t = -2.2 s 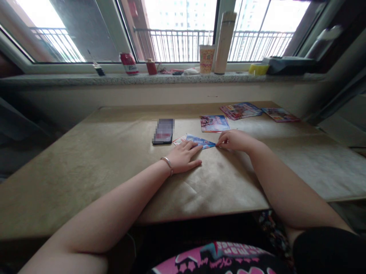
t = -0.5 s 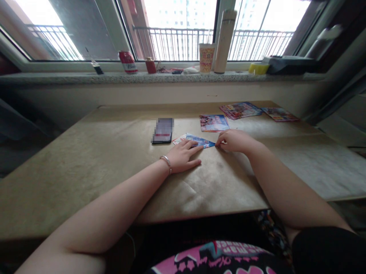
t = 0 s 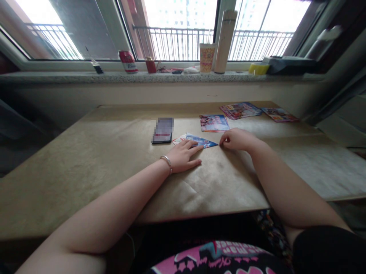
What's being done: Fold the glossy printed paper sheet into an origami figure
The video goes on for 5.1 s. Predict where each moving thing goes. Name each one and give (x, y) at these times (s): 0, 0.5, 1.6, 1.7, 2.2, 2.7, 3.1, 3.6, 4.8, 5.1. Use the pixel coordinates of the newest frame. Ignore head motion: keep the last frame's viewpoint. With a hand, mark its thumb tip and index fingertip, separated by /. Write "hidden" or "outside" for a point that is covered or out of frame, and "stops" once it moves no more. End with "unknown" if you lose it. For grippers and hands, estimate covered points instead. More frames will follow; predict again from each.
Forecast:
right hand: (225, 144)/(220, 145) (216, 146)/(210, 148) (208, 149)/(205, 149) (207, 149)/(204, 150) (206, 148)/(204, 150) (206, 149)/(204, 151) (208, 147)/(206, 146) (205, 146)/(204, 145) (205, 149)/(203, 149) (210, 147)/(207, 148)

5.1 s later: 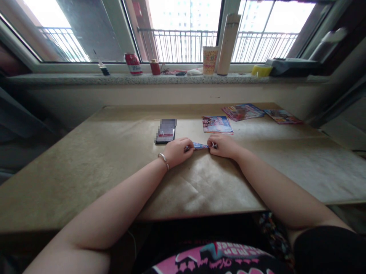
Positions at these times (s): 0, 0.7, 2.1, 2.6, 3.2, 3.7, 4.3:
left hand: (192, 149)/(191, 149) (192, 151)/(191, 151) (195, 153)/(193, 153) (196, 158)/(189, 156) (195, 156)/(197, 149) stops
right hand: (212, 148)/(210, 149) (219, 147)/(218, 148) (214, 150)/(211, 151) (215, 151)/(211, 152) (212, 146)/(211, 147) (203, 156)/(203, 142) (210, 144)/(203, 140)

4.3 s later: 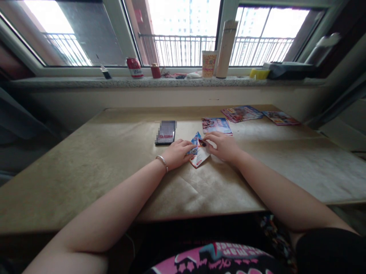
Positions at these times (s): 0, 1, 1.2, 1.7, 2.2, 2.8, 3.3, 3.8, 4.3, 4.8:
glossy printed origami paper: (198, 151) (199, 150) (198, 150) (198, 149) (197, 149) (198, 149) (197, 142) stops
left hand: (194, 156)/(197, 148) (193, 152)/(194, 147) (188, 148)/(189, 145) (189, 150)/(188, 145) (192, 153)/(195, 149) (195, 169)/(197, 140) (192, 155)/(193, 148) (183, 145)/(191, 134) (184, 147)/(190, 146) (181, 147)/(184, 144)
right hand: (209, 145)/(203, 141) (213, 146)/(205, 146) (213, 146)/(205, 146) (213, 147)/(204, 146) (209, 152)/(201, 149) (211, 155)/(206, 151) (213, 147)/(211, 149) (208, 143)/(207, 134) (213, 143)/(209, 143) (213, 144)/(210, 138)

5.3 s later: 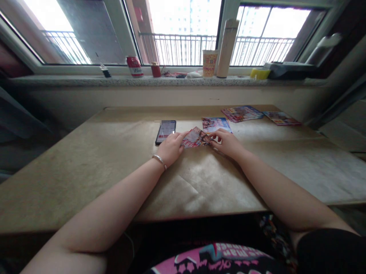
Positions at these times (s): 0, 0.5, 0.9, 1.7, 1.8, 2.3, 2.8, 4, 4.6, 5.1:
left hand: (182, 146)/(187, 133) (183, 145)/(186, 145) (195, 161)/(199, 151) (190, 148)/(192, 149) (190, 148)/(192, 149) (191, 146)/(189, 147) (190, 144)/(187, 146) (192, 148)/(194, 147) (192, 148)/(195, 146) (198, 156)/(200, 146)
right hand: (211, 142)/(208, 139) (212, 150)/(208, 151) (210, 150)/(206, 151) (210, 153)/(210, 154) (209, 152)/(209, 153) (210, 151)/(207, 150) (208, 149)/(205, 150) (208, 149)/(206, 149) stops

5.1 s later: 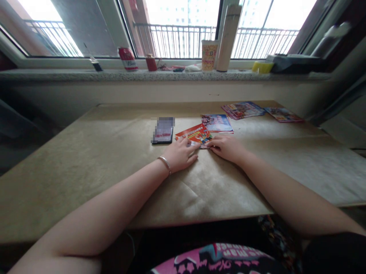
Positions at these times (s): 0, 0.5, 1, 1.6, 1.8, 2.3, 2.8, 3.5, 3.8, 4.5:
left hand: (197, 157)/(200, 145) (198, 157)/(199, 145) (198, 158)/(202, 147) (198, 157)/(202, 146) (197, 157)/(202, 146) (198, 158)/(202, 146) (198, 160)/(203, 148) (183, 152)/(189, 152) (179, 152)/(182, 155) (187, 147)/(184, 149)
right hand: (211, 148)/(207, 148) (217, 147)/(212, 149) (216, 147)/(210, 149) (225, 146)/(217, 150) (230, 146)/(222, 150) (213, 149)/(205, 150) (210, 151)/(202, 150) (210, 150)/(203, 150) (211, 150)/(203, 151) (206, 149)/(205, 149)

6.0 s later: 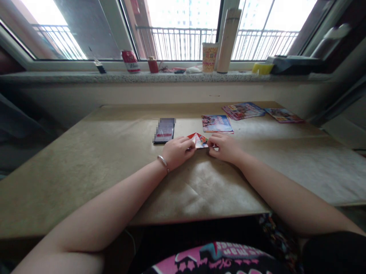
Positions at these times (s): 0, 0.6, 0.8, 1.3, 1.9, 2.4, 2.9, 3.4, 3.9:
right hand: (212, 148)/(210, 149) (223, 144)/(222, 144) (221, 142)/(220, 143) (203, 150)/(203, 151) (209, 150)/(209, 152) (214, 151)/(212, 152) (214, 152)/(213, 154) (208, 150)/(204, 149) (220, 142)/(208, 142)

